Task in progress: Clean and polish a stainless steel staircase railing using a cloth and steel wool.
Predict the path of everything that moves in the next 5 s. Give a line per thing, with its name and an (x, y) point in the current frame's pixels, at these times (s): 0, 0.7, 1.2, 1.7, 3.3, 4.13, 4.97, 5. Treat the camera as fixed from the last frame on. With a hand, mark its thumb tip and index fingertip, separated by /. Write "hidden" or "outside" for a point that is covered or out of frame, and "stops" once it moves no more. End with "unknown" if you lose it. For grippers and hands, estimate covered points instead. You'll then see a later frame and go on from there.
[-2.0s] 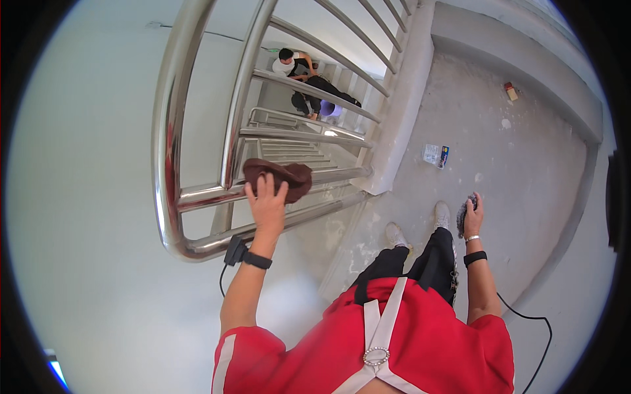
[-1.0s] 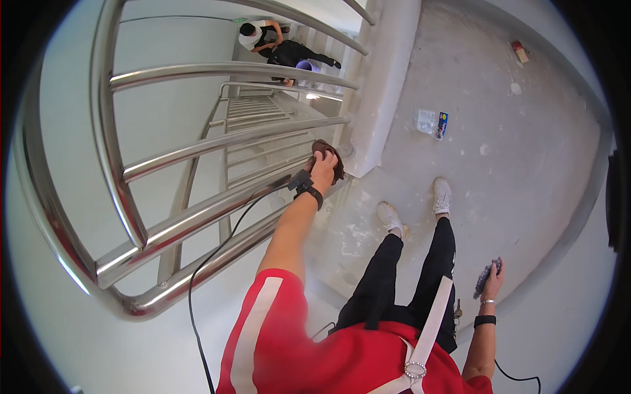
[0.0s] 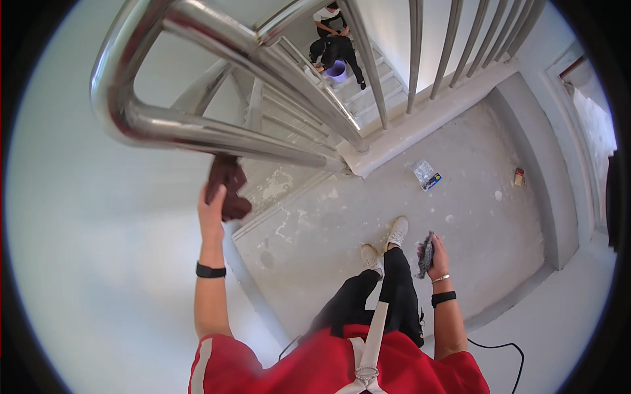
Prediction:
brown cloth: (228, 187) (231, 142) (242, 156) (239, 157) (281, 142) (281, 136) (227, 143) (227, 144)
steel wool scrubber: (426, 255) (397, 199) (389, 150) (364, 142) (320, 118) hidden hidden hidden
left hand: (223, 187)/(212, 178) (236, 142)/(205, 135) (260, 138)/(227, 142) (259, 139)/(222, 140) (264, 130)/(221, 141) (261, 121)/(220, 137) (263, 128)/(221, 137) (262, 130)/(218, 136)
right hand: (434, 237)/(429, 232) (397, 188)/(398, 182) (388, 139)/(390, 134) (369, 133)/(366, 129) (326, 123)/(320, 115) (345, 120)/(347, 114) (310, 98)/(309, 96) (319, 106)/(317, 104)

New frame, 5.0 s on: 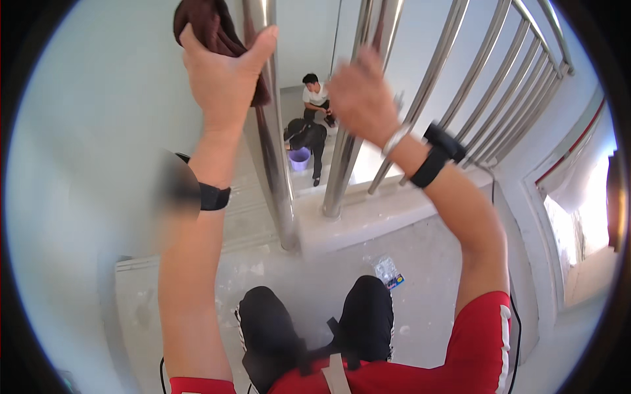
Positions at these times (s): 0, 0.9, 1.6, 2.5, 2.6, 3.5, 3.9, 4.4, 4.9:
brown cloth: (211, 32) (220, 42) (216, 49) (217, 66) (222, 81) (203, 79) (202, 62) (212, 60) (206, 56)
steel wool scrubber: hidden (378, 195) (418, 168) (440, 130) (421, 164) (403, 186) (412, 211) (378, 198) (347, 218)
left hand: (279, 39)/(208, 22) (278, 32)/(211, 22) (268, 34)/(220, 17) (258, 35)/(220, 21) (247, 32)/(216, 23) (225, 35)/(206, 27) (241, 35)/(212, 21) (256, 32)/(221, 15) (246, 33)/(220, 22)
right hand: (341, 98)/(339, 97) (376, 190)/(389, 177) (418, 156)/(435, 156) (434, 124)/(448, 124) (417, 152)/(427, 153) (398, 179)/(407, 178) (415, 201)/(423, 197) (381, 196)/(386, 188) (348, 217)/(352, 211)

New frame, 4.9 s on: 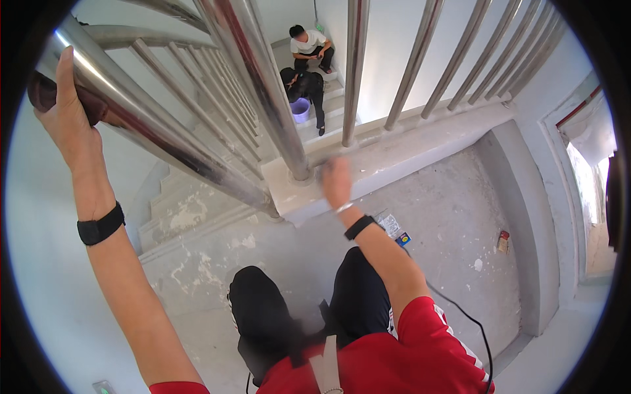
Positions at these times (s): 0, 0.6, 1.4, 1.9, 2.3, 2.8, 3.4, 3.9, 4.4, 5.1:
steel wool scrubber: (324, 173) (352, 158) (338, 168) (329, 158) (330, 152) (335, 145) (317, 186) (308, 189) (308, 174) (306, 195)
left hand: (75, 55)/(65, 56) (72, 57)/(63, 59) (73, 52)/(65, 55) (70, 54)/(64, 58) (71, 48)/(67, 55) (75, 53)/(68, 56) (76, 51)/(60, 58) (76, 54)/(54, 70) (79, 54)/(56, 68) (78, 45)/(57, 65)
right hand: (324, 172)/(329, 165) (358, 144)/(359, 139) (332, 165)/(335, 159) (324, 160)/(326, 154) (322, 153)/(325, 147) (338, 152)/(336, 149) (319, 178)/(317, 173) (311, 181)/(312, 177) (307, 168)/(311, 163) (304, 182)/(310, 177)

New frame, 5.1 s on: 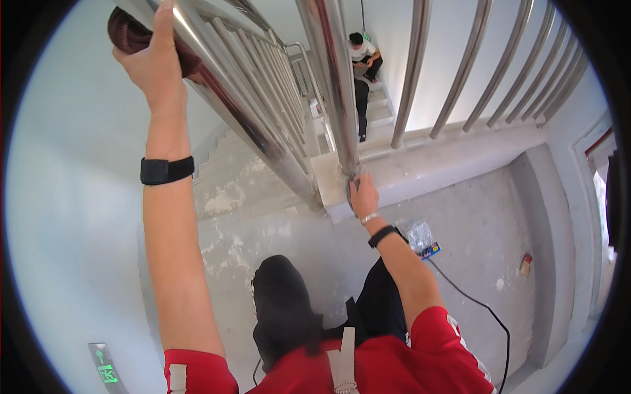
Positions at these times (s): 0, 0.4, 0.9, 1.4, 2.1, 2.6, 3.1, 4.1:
steel wool scrubber: (352, 190) (353, 191) (279, 162) (266, 142) (292, 177) (296, 180) stops
left hand: outside/(139, 14) outside/(137, 19) (175, 1)/(136, 14) (170, 4)/(134, 14) (169, 4)/(138, 5) (165, 7)/(136, 9) (172, 3)/(137, 9) (180, 2)/(136, 15)
right hand: (352, 177)/(358, 173) (352, 180)/(356, 174) (280, 166)/(290, 146) (281, 141)/(282, 129) (298, 163)/(295, 157) (300, 168)/(298, 161) (288, 193)/(307, 175) (293, 182)/(305, 160)

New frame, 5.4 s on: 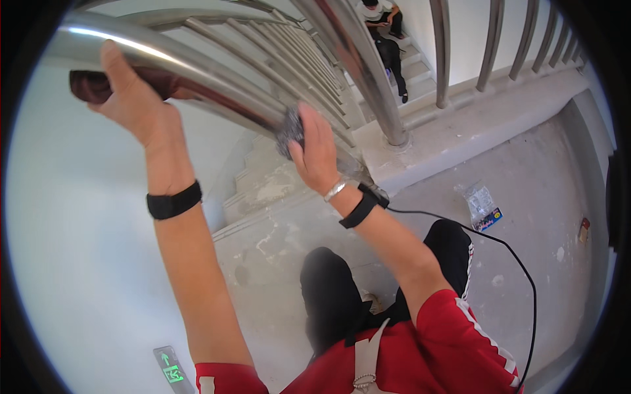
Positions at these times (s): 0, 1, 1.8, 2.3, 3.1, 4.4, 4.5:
brown cloth: (110, 86) (108, 83) (112, 82) (115, 79) (113, 90) (131, 76) (129, 80)
steel wool scrubber: (290, 132) (355, 197) (350, 171) (358, 173) (345, 167) (327, 150) (306, 140)
left hand: (113, 47)/(93, 65) (119, 41)/(100, 60) (118, 41)/(104, 55) (122, 39)/(107, 52) (120, 45)/(104, 57) (136, 49)/(118, 72) (137, 53)/(118, 75)
right hand: (299, 145)/(307, 111) (359, 192)/(365, 186) (358, 168)/(353, 165) (359, 170)/(354, 167) (351, 165)/(346, 161) (325, 158)/(337, 130) (300, 144)/(310, 110)

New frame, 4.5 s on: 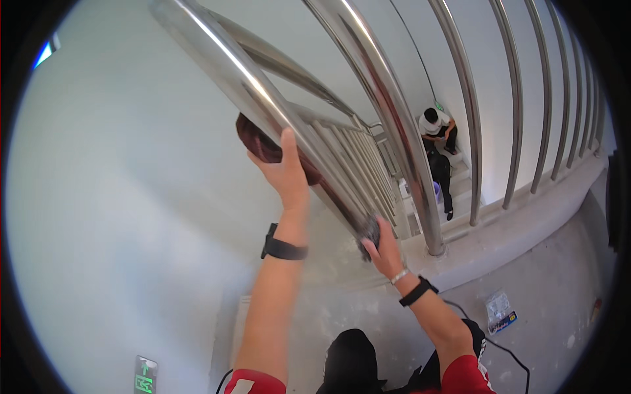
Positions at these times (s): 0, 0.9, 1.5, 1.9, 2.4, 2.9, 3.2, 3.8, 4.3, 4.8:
brown cloth: (268, 146) (271, 145) (267, 151) (270, 155) (275, 155) (276, 156) (274, 157) (359, 250) (388, 275) (330, 236)
steel wool scrubber: (370, 238) (391, 247) (388, 259) (353, 225) (367, 235) (347, 211) (392, 264) (457, 282) (459, 291) (456, 289)
left hand: (288, 133)/(254, 133) (289, 131)/(254, 128) (282, 131)/(256, 126) (287, 134)/(260, 127) (290, 135)/(266, 124) (294, 137)/(264, 128) (291, 139)/(265, 128) (387, 249)/(378, 238) (398, 287)/(397, 279) (320, 239)/(330, 227)
right hand: (365, 240)/(378, 216) (390, 226)/(387, 228) (377, 268)/(395, 248) (339, 238)/(366, 210) (349, 247)/(382, 224) (328, 228)/(361, 192) (380, 271)/(398, 252) (446, 281)/(461, 268) (447, 291)/(463, 277) (446, 289)/(461, 276)

